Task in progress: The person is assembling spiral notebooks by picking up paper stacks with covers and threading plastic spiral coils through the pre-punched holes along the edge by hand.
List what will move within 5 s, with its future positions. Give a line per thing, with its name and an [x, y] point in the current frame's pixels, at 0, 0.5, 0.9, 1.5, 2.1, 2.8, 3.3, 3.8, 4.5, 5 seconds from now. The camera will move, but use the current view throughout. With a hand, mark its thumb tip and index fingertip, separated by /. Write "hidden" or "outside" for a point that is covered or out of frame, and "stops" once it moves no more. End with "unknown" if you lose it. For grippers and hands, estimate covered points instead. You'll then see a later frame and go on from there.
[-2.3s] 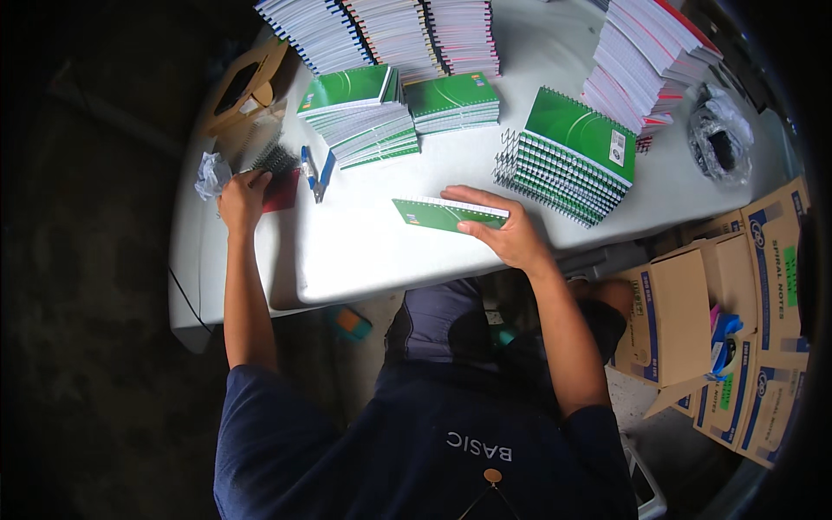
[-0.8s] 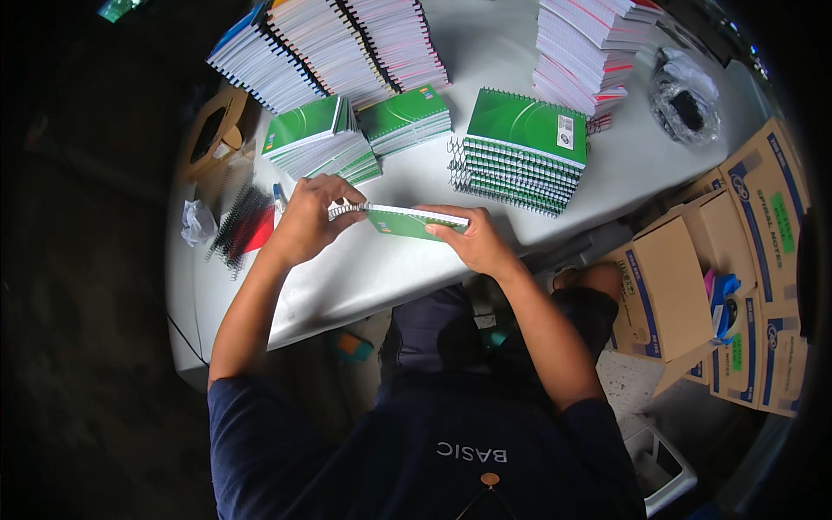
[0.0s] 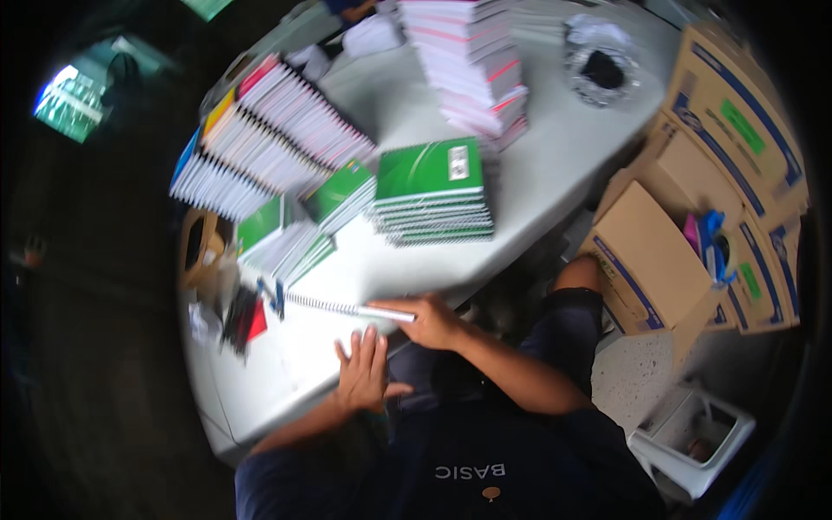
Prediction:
green notebook: [387, 315] [373, 332] [370, 318] [396, 295] [387, 289] [397, 290] [398, 245] [424, 169] stops
green notebook: [338, 190] [338, 190] [338, 190] [338, 190] [338, 190] [338, 190] [338, 190] [338, 190] [337, 189] [311, 294]
black spiral coil: [333, 305] [339, 308] [344, 310] [374, 291] [385, 288] [385, 289] [392, 235] [423, 193] [417, 199] [417, 199]
left hand: [398, 375]/[350, 324] [365, 336]/[302, 287] [397, 370]/[348, 319] [402, 308]/[398, 276] [401, 296]/[398, 278] [405, 300]/[409, 284] [364, 252]/[356, 225] [369, 182]/[374, 192] [347, 200]/[338, 186] [283, 322]/[278, 294]
right hand: [396, 322]/[363, 307] [386, 334]/[358, 319] [377, 329]/[354, 312] [384, 300]/[377, 286] [380, 299]/[385, 291] [388, 297]/[394, 293] [421, 247]/[426, 223] [467, 186]/[479, 156] [477, 225]/[509, 187] [342, 309]/[315, 287]

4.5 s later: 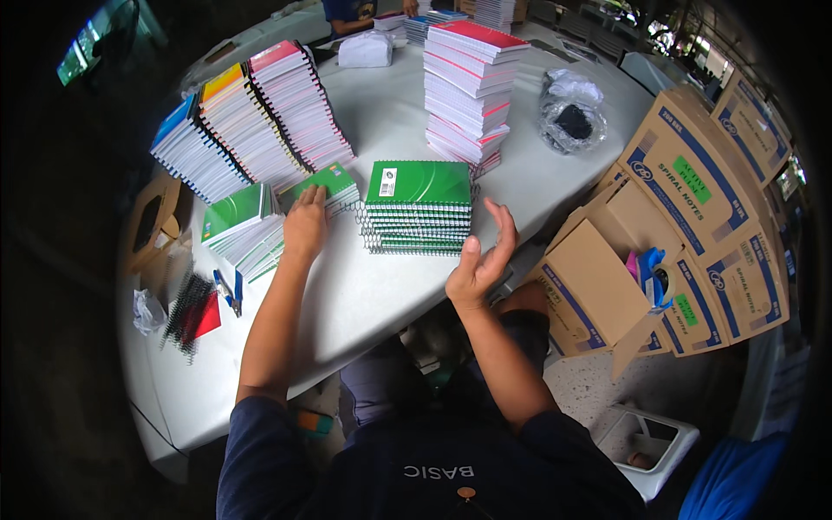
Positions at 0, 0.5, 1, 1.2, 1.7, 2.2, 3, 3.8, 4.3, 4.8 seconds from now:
green notebook: [322, 187] [307, 279] [350, 289] [345, 290] [350, 283] [347, 286] [340, 316] [360, 320] [362, 316] [357, 305]
black spiral coil: hidden hidden hidden hidden hidden [277, 287] [257, 321] [314, 302] [321, 294] [359, 294]
left hand: [329, 201]/[322, 185] [268, 307]/[264, 277] [287, 301]/[287, 285] [207, 294]/[199, 290] [246, 284]/[251, 297] [294, 281]/[290, 275] [342, 334]/[275, 285] [377, 377]/[334, 313] [389, 379]/[351, 308] [375, 311]/[375, 282]
right hand: [472, 237]/[505, 208] [332, 301]/[313, 273] [361, 296]/[347, 281] [358, 293]/[343, 279] [362, 288]/[347, 273] [360, 288]/[344, 273] [354, 319]/[341, 302] [363, 326]/[339, 304] [352, 324]/[337, 298] [352, 312]/[346, 301]

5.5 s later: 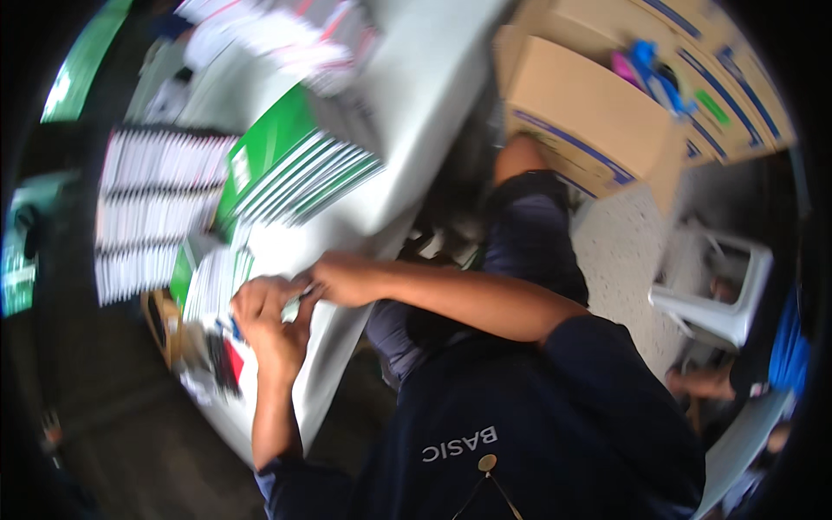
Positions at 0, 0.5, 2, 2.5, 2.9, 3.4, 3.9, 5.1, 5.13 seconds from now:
green notebook: [302, 294] [152, 236] [268, 138] stops
green notebook: hidden hidden [170, 293] [289, 292] [291, 284] [289, 278] [290, 275] [293, 292] [294, 295]
black spiral coil: [294, 296] hidden hidden [260, 108] stops
black spiral coil: hidden hidden hidden hidden hidden [259, 356] [254, 320] [242, 319] [242, 319]
left hand: [314, 291]/[302, 284] [178, 238]/[167, 220] [162, 316]/[183, 301] [283, 309]/[269, 296] [225, 345]/[219, 347] [228, 319]/[237, 318] [252, 311]/[269, 316] [277, 305]/[231, 288] [282, 301]/[224, 285]
right hand: [311, 297]/[302, 288] [298, 165]/[320, 99] [322, 325]/[282, 321] [308, 287]/[294, 274] [304, 278]/[284, 274] [304, 273]/[282, 265] [303, 270]/[283, 261] [313, 289]/[287, 284] [314, 290]/[287, 284]

